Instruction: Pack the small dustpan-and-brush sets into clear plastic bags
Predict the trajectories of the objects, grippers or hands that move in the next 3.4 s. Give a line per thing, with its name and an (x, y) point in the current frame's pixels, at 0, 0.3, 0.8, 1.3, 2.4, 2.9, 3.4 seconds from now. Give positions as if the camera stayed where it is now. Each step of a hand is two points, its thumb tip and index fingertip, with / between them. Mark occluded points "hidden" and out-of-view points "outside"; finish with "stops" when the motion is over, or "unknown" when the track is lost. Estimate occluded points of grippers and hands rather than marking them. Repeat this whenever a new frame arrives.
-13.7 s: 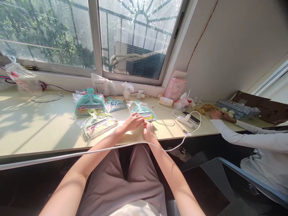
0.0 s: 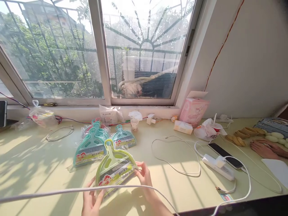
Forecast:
lime green dustpan: (115, 167) (139, 135) (140, 136) (140, 137) (134, 150) (135, 152) (133, 159)
green brush with grey bristles: (116, 168) (139, 136) (140, 136) (141, 138) (136, 150) (137, 154) (135, 159)
colourful paper label: (117, 176) (139, 140) (140, 140) (141, 141) (138, 160) (137, 165) (136, 173)
clear plastic bag: (115, 170) (139, 136) (140, 137) (140, 138) (135, 152) (135, 155) (134, 162)
right hand: (134, 167)/(137, 167) (151, 143)/(151, 140) (149, 140)/(148, 138) (148, 140)/(150, 140) (142, 160)/(143, 163) (142, 163)/(145, 158) (141, 168)/(143, 161)

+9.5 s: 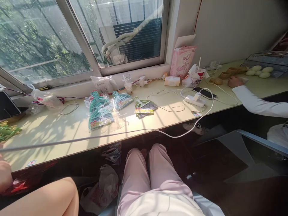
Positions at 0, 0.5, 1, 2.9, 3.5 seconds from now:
lime green dustpan: (144, 108) (144, 108) (144, 108) (141, 103) (137, 105)
green brush with grey bristles: (145, 108) (145, 108) (145, 108) (141, 104) (137, 106)

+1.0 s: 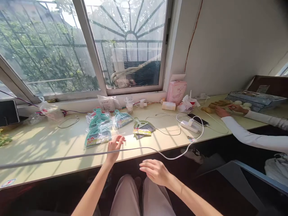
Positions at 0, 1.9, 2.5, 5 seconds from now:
lime green dustpan: (142, 128) (141, 123) (137, 124) hidden
green brush with grey bristles: (143, 128) (141, 125) (137, 126) (153, 128)
left hand: (123, 136)/(124, 139) (131, 128)/(132, 129) (129, 123)/(128, 120) unknown

